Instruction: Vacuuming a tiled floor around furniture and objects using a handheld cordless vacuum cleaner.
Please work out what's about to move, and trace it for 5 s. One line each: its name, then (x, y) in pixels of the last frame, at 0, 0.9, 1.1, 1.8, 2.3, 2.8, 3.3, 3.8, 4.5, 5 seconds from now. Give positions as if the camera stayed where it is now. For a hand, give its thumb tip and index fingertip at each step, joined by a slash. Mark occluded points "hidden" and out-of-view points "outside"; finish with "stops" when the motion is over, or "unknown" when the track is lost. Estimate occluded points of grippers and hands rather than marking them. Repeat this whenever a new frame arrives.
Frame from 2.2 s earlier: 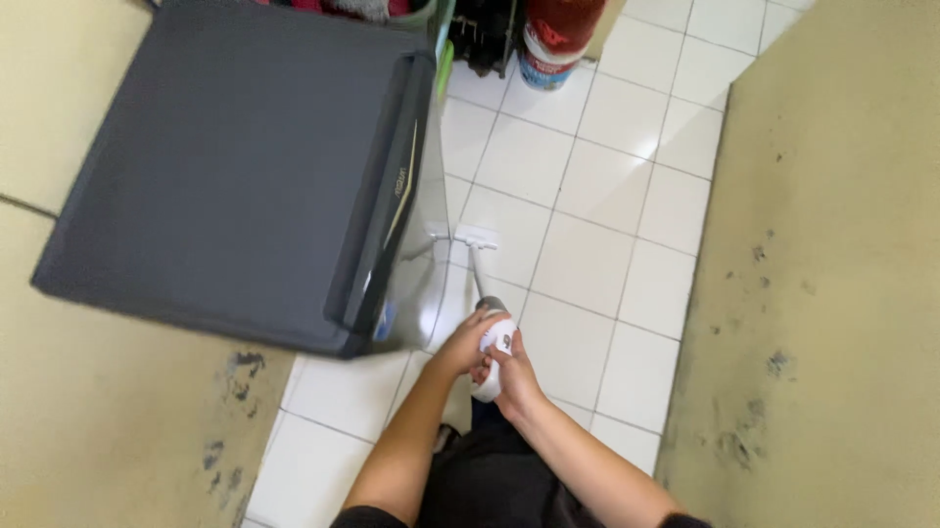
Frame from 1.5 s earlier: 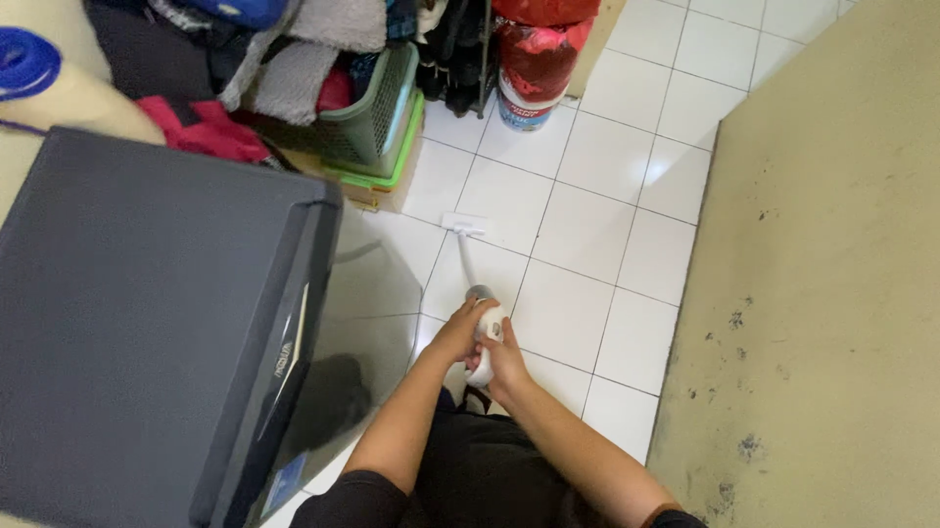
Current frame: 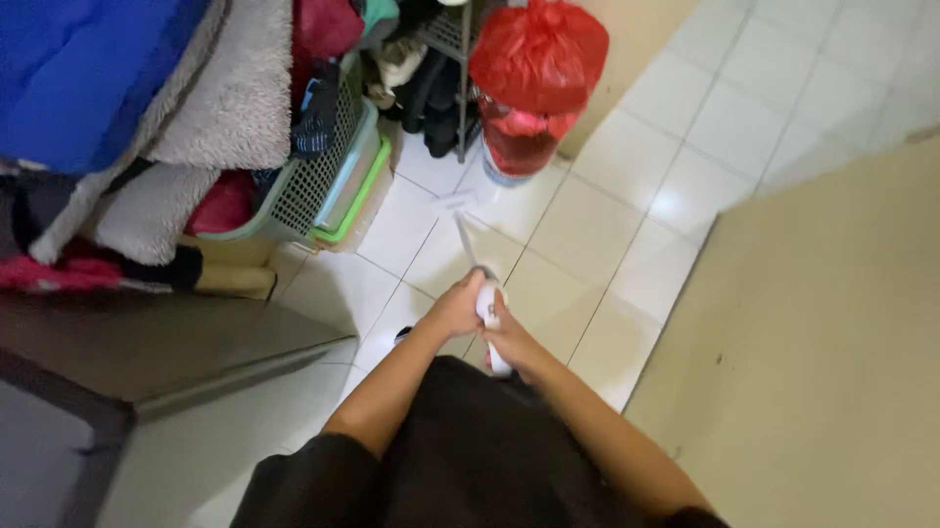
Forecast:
white cordless stick vacuum: (483, 274) (509, 206) (510, 194) (562, 177) (584, 168) (533, 150) (558, 160) (593, 165) (524, 156) (553, 168)
left hand: (491, 321)/(486, 283) (546, 252)/(532, 209) (549, 241)/(534, 199) (608, 214)/(585, 172) (624, 205)/(606, 166) (575, 184)/(554, 152) (603, 202)/(576, 167) (634, 190)/(614, 159) (570, 186)/(547, 154) (604, 198)/(574, 161)
right hand: (483, 332)/(500, 289) (542, 254)/(542, 219) (548, 242)/(543, 207) (612, 207)/(592, 181) (631, 198)/(607, 172) (579, 186)/(561, 163) (606, 197)/(584, 171) (663, 183)/(625, 156) (588, 179)/(554, 154) (618, 186)/(587, 159)

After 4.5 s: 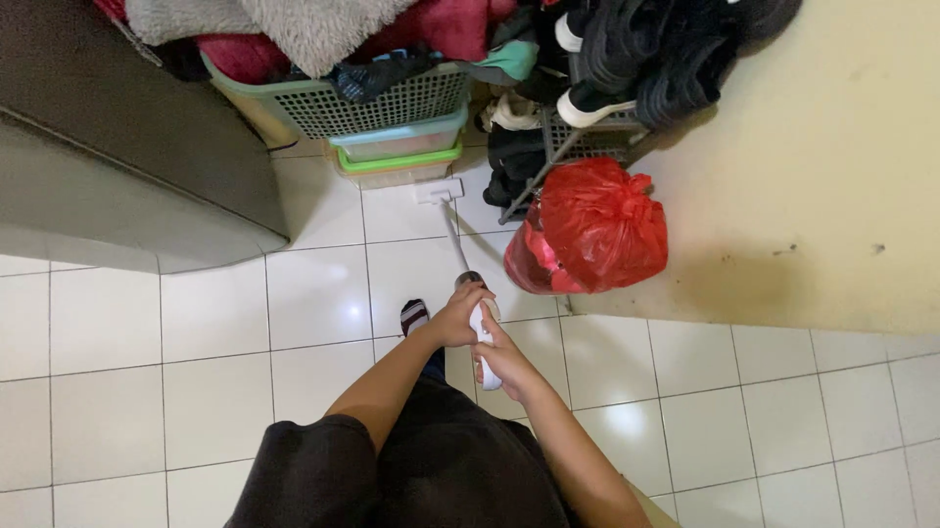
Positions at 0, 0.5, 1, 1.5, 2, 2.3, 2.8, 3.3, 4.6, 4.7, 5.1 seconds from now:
white cordless stick vacuum: (468, 280) (475, 312) (477, 365) (436, 308) (427, 285) (431, 328) (435, 358) (399, 303) (389, 351) (381, 338) (352, 297)
left hand: (481, 337)/(492, 297) (491, 374)/(503, 324) (504, 420)/(508, 375) (459, 363)/(468, 328) (446, 346)/(459, 307) (452, 389)/(464, 351) (461, 418)/(466, 375) (420, 360)/(427, 323) (408, 399)/(412, 343) (401, 385)/(403, 334) (364, 353)/(367, 301)
right hand: (474, 351)/(483, 304) (486, 381)/(499, 335) (495, 434)/(497, 389) (441, 369)/(447, 342) (430, 348)/(439, 317) (441, 393)/(448, 362) (447, 426)/(449, 393) (402, 359)/(404, 341) (392, 405)/(395, 377) (383, 392)/(388, 365) (345, 347)/(352, 322)

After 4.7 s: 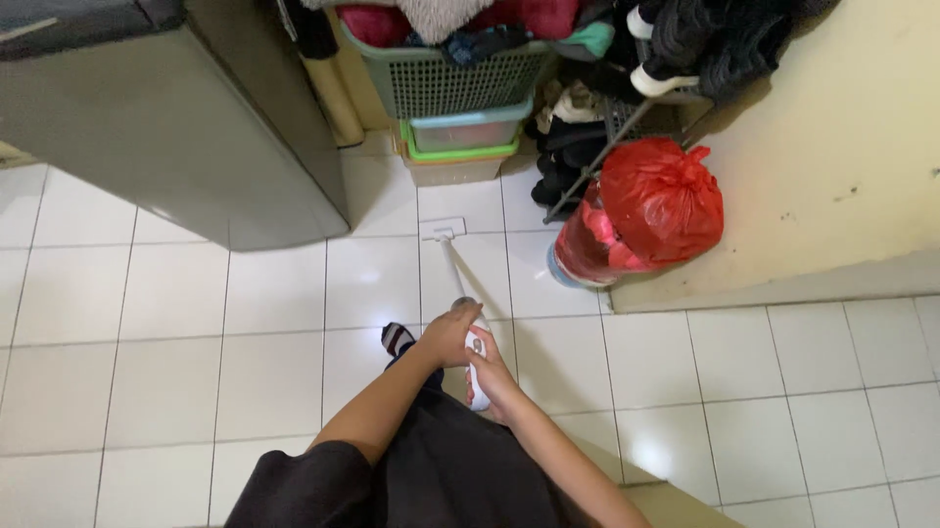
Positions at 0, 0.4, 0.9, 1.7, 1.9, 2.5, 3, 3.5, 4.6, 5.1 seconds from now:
white cordless stick vacuum: (463, 304) (435, 268) (437, 304) (390, 254) (372, 229) (355, 192) (364, 269) (357, 310) (344, 229) (382, 303)
left hand: (475, 352)/(480, 304) (440, 321)/(445, 275) (450, 356)/(451, 308) (406, 316)/(404, 266) (384, 288)/(388, 242) (357, 251)/(369, 210) (369, 330)/(373, 280) (374, 360)/(373, 313) (349, 288)/(354, 242) (393, 358)/(398, 306)
right hand: (467, 349)/(469, 328) (431, 308)/(436, 289) (439, 346)/(441, 324) (384, 306)/(391, 281) (360, 275)/(375, 256) (341, 233)/(355, 221) (346, 326)/(359, 300) (343, 358)/(356, 336) (334, 274)/(342, 260) (381, 346)/(387, 328)

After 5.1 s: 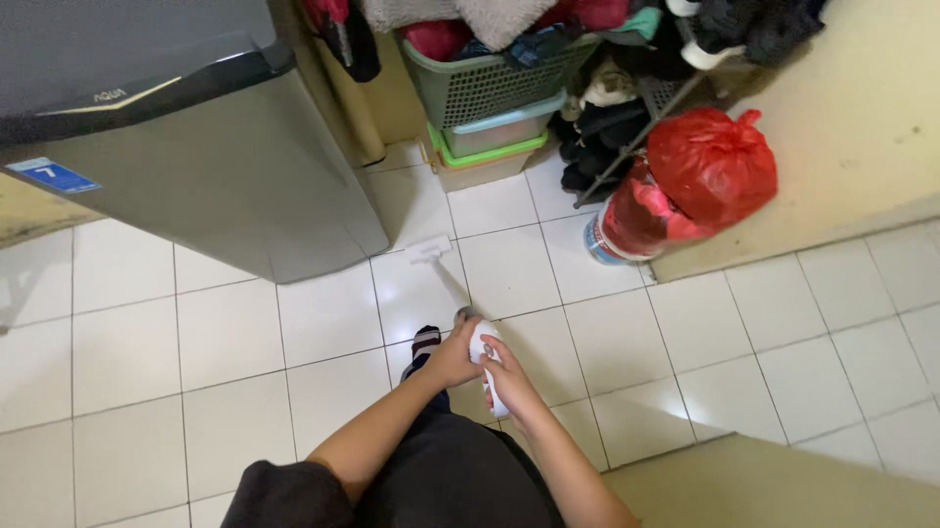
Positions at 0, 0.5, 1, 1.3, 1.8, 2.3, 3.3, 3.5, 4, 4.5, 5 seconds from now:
white cordless stick vacuum: (467, 315) (487, 330) (465, 268) (472, 262) (511, 303) (520, 327) (526, 277) (564, 288) (562, 287) (492, 287) (550, 287)
left hand: (486, 367)/(478, 315) (491, 385)/(494, 333) (467, 323)/(472, 278) (473, 321)/(478, 274) (522, 359)/(515, 306) (549, 376)/(527, 325) (571, 316)/(532, 276) (612, 313)/(568, 282) (608, 305)/(557, 282) (546, 306)/(494, 283) (598, 302)/(551, 280)
right hand: (483, 357)/(480, 339) (481, 388)/(475, 361) (454, 325)/(451, 303) (464, 324)/(458, 301) (516, 352)/(533, 315) (541, 374)/(550, 333) (569, 316)/(562, 278) (615, 319)/(599, 280) (629, 315)/(589, 274) (552, 309)/(517, 272) (617, 307)/(579, 268)

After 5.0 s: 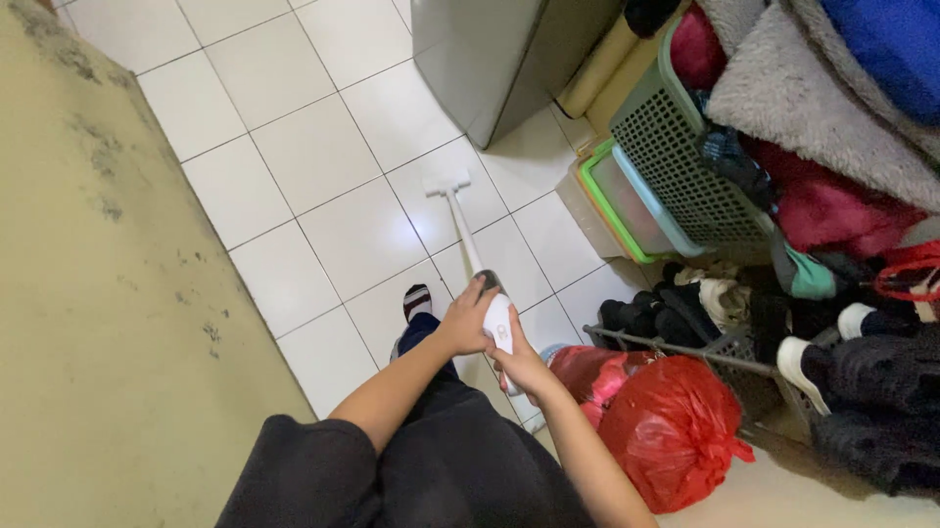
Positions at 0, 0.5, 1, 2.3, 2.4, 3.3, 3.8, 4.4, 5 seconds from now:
white cordless stick vacuum: (486, 282) (517, 370) (467, 303) (527, 383) (529, 394) (434, 283) (452, 331) (496, 430) (433, 346)
left hand: (489, 346)/(496, 287) (546, 428)/(535, 369) (488, 361)/(484, 311) (552, 423)/(537, 372) (559, 436)/(543, 385) (464, 334)/(462, 287) (481, 380)/(472, 327) (534, 472)/(527, 423) (470, 387)/(468, 347)
right hand: (487, 349)/(516, 303) (540, 442)/(554, 387) (481, 364)/(501, 323) (548, 442)/(554, 387) (553, 453)/(558, 396) (451, 338)/(459, 300) (470, 388)/(484, 349) (527, 501)/(536, 442) (457, 402)/(470, 358)

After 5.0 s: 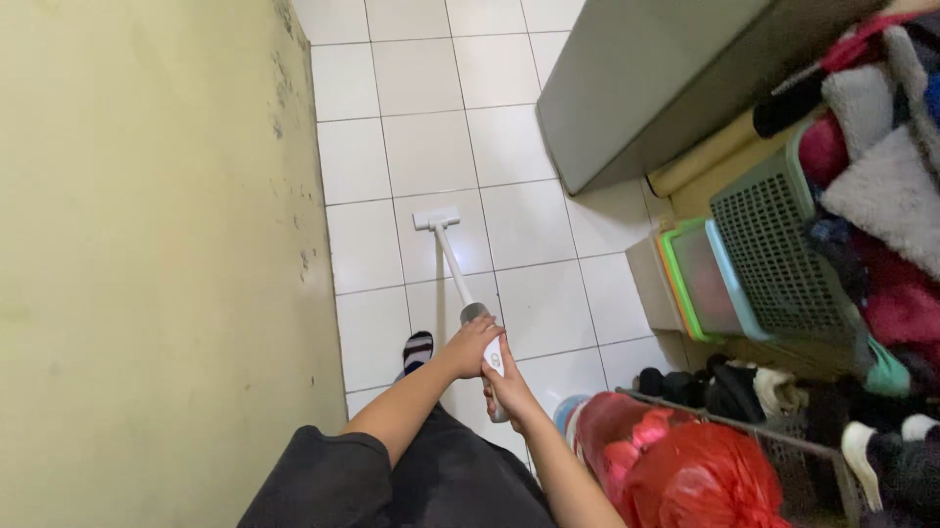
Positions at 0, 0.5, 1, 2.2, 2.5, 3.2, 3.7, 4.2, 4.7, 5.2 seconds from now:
white cordless stick vacuum: (474, 314) (447, 282) (466, 350) (424, 308) (439, 315) (455, 411) (433, 362) (427, 350) (435, 412) (430, 394)
left hand: (492, 366)/(503, 329) (458, 336)/(472, 304) (477, 406)/(489, 362) (429, 361)/(437, 311) (441, 360)/(450, 320) (463, 446)/(476, 403) (448, 410)/(455, 367) (436, 405)/(438, 353) (448, 458)/(451, 405) (436, 447)/(447, 390)
right hand: (484, 365)/(505, 334) (446, 333)/(471, 306) (469, 408)/(492, 372) (418, 357)/(443, 326) (435, 367)/(460, 334) (457, 454)/(483, 408) (440, 415)/(461, 378) (428, 404)/(450, 368) (440, 473)/(464, 423) (435, 449)/(459, 407)

